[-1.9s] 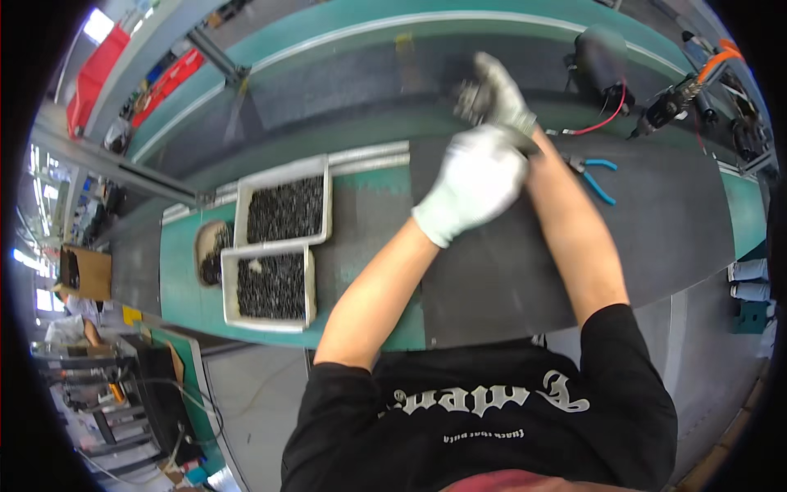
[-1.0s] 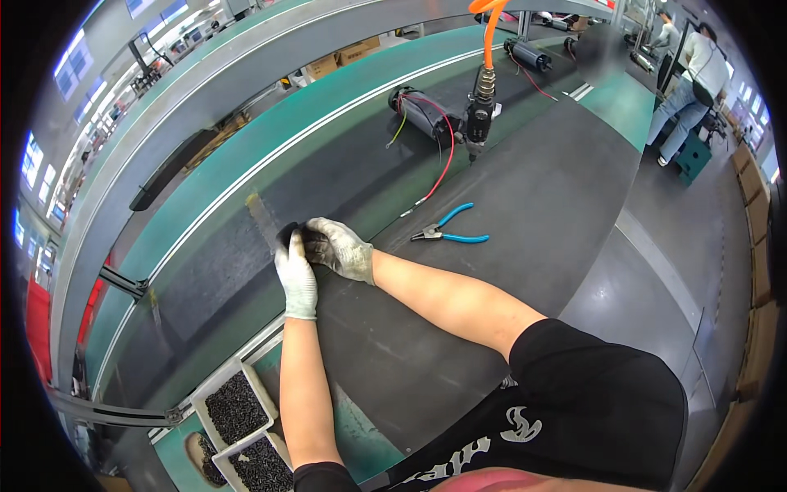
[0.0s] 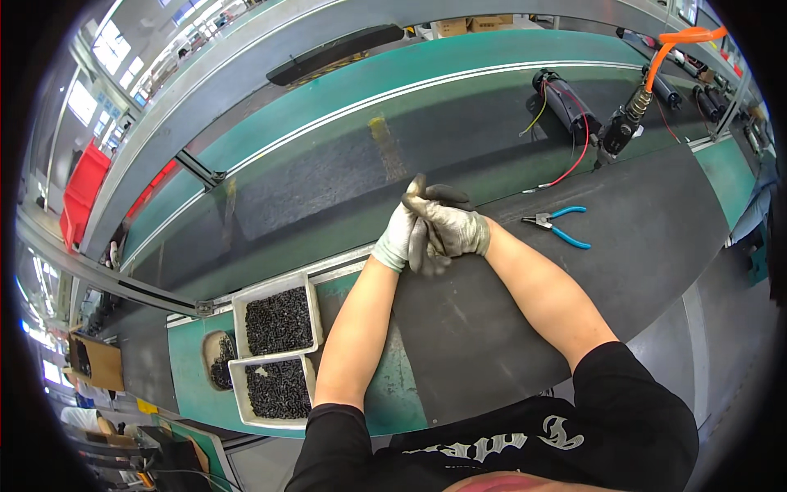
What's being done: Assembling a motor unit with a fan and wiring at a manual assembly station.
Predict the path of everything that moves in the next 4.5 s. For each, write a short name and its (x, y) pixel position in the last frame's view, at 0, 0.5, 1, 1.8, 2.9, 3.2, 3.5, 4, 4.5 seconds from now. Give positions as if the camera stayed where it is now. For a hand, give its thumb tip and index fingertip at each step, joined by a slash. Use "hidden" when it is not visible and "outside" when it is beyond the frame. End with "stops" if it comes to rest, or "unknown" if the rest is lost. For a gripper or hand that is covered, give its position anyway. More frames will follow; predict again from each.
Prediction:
left hand: (411, 172)/(457, 199) (406, 170)/(437, 203) (406, 177)/(440, 175) (405, 166)/(443, 166) (402, 183)/(424, 179) (399, 183)/(425, 179) (411, 179)/(429, 176) (400, 181)/(428, 179) (402, 183)/(424, 181)
right hand: (410, 194)/(417, 234) (389, 202)/(393, 235) (433, 151)/(386, 195) (405, 189)/(401, 194) (397, 223)/(407, 204) (403, 211)/(411, 192) stops

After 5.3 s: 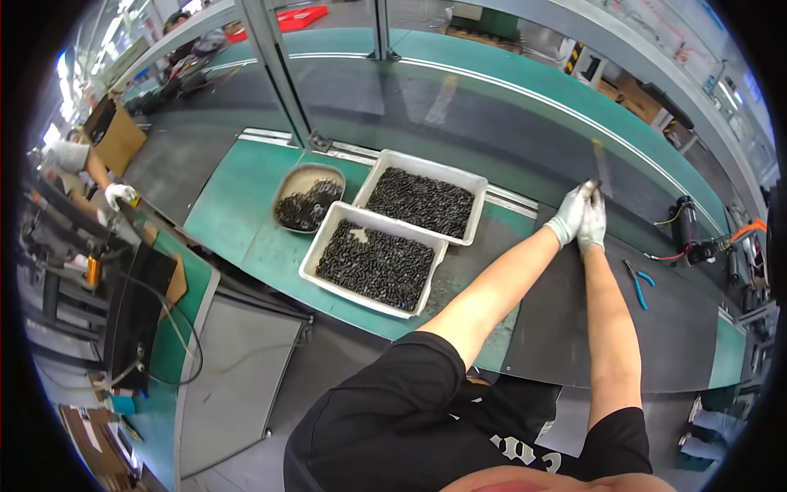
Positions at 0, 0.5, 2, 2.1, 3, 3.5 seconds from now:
left hand: (589, 182)/(601, 185) (599, 203)/(588, 197) unknown
right hand: (583, 197)/(593, 188) (584, 195)/(574, 189) unknown

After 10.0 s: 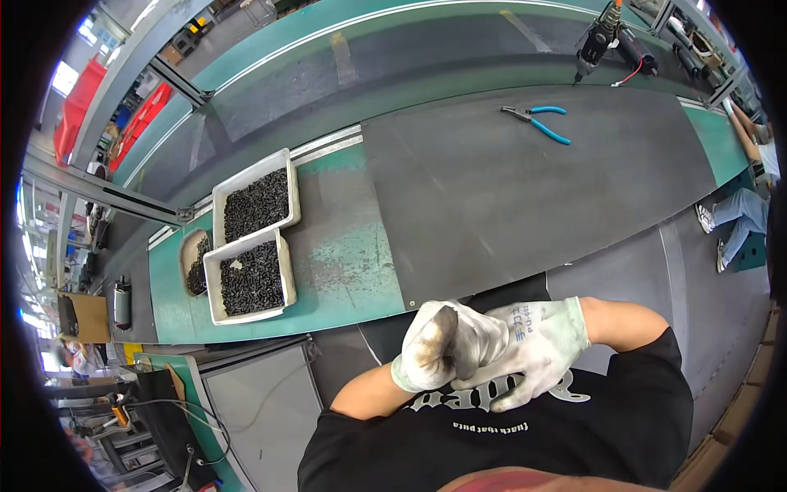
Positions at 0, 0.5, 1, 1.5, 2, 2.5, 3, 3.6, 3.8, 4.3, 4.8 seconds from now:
left hand: (434, 305)/(452, 374) (440, 301)/(445, 373) (418, 276)/(421, 350) (417, 263)/(414, 331) (372, 340)/(473, 326) (420, 355)/(429, 397) (434, 360)/(432, 399) (437, 372)/(430, 407) (433, 365)/(423, 403) (513, 417)/(532, 355) (506, 421)/(505, 394)
right hand: (506, 401)/(467, 384) (504, 400)/(459, 381) (470, 393)/(439, 383) (448, 385)/(426, 373) (464, 381)/(430, 331) (463, 407)/(460, 387) (468, 400)/(454, 384) (457, 409)/(443, 380) (461, 402)/(446, 375) (538, 401)/(499, 388) (487, 392)/(494, 403)

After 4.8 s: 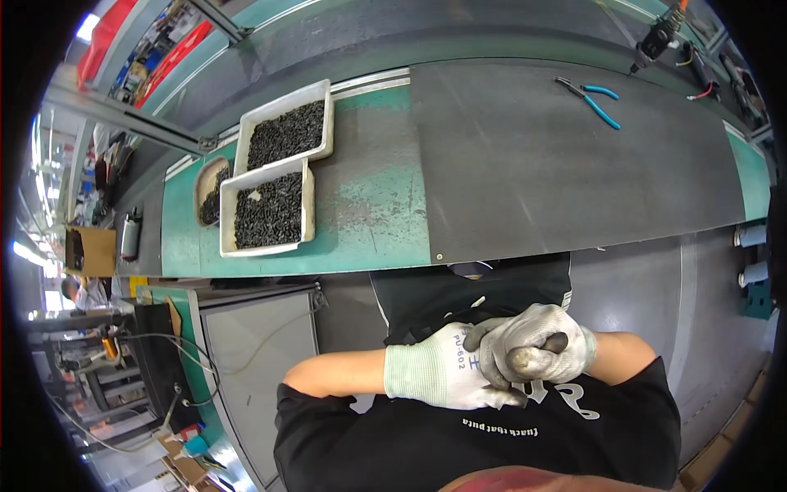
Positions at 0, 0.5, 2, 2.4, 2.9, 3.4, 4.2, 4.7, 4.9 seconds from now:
left hand: (517, 401)/(520, 371) (507, 419)/(519, 375) (488, 382)/(513, 376) (311, 261)/(357, 236) (439, 266)/(436, 326) (525, 224)/(511, 291) (472, 165)/(508, 179) (471, 172)/(475, 226) (473, 178)/(473, 230)
right hand: (513, 362)/(514, 377) (524, 382)/(521, 387) (495, 343)/(500, 361) (430, 361)/(392, 344) (513, 401)/(469, 389) (559, 360)/(528, 355) (509, 300)/(496, 285) (487, 307)/(467, 295) (480, 305)/(462, 296)

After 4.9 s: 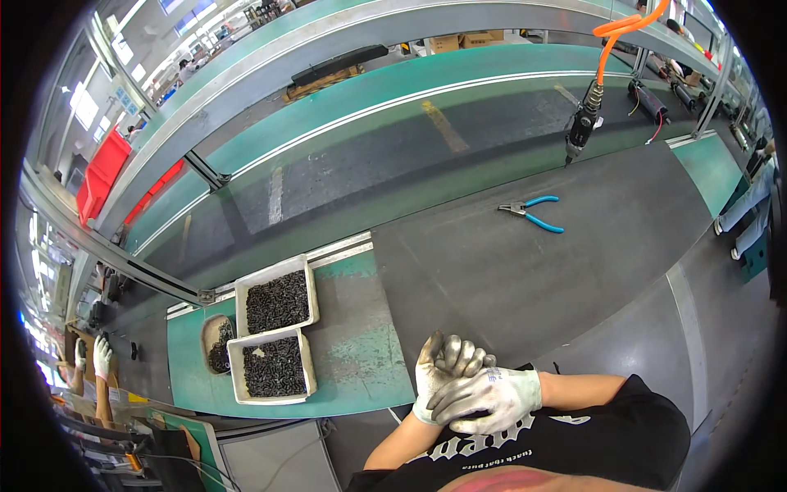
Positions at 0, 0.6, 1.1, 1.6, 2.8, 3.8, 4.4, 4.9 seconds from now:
left hand: (436, 327)/(443, 367) (437, 338)/(447, 373) (439, 346)/(445, 383) (443, 348)/(447, 384) (415, 356)/(437, 395) (411, 239)/(404, 231) (418, 248)/(396, 224) (437, 267)/(422, 242)
right hand: (459, 423)/(443, 420) (462, 429)/(448, 425) (464, 436)/(449, 433) (462, 437)/(448, 432) (484, 455)/(461, 457) (441, 267)/(430, 243) (433, 239)/(429, 210) (439, 237)/(433, 211)

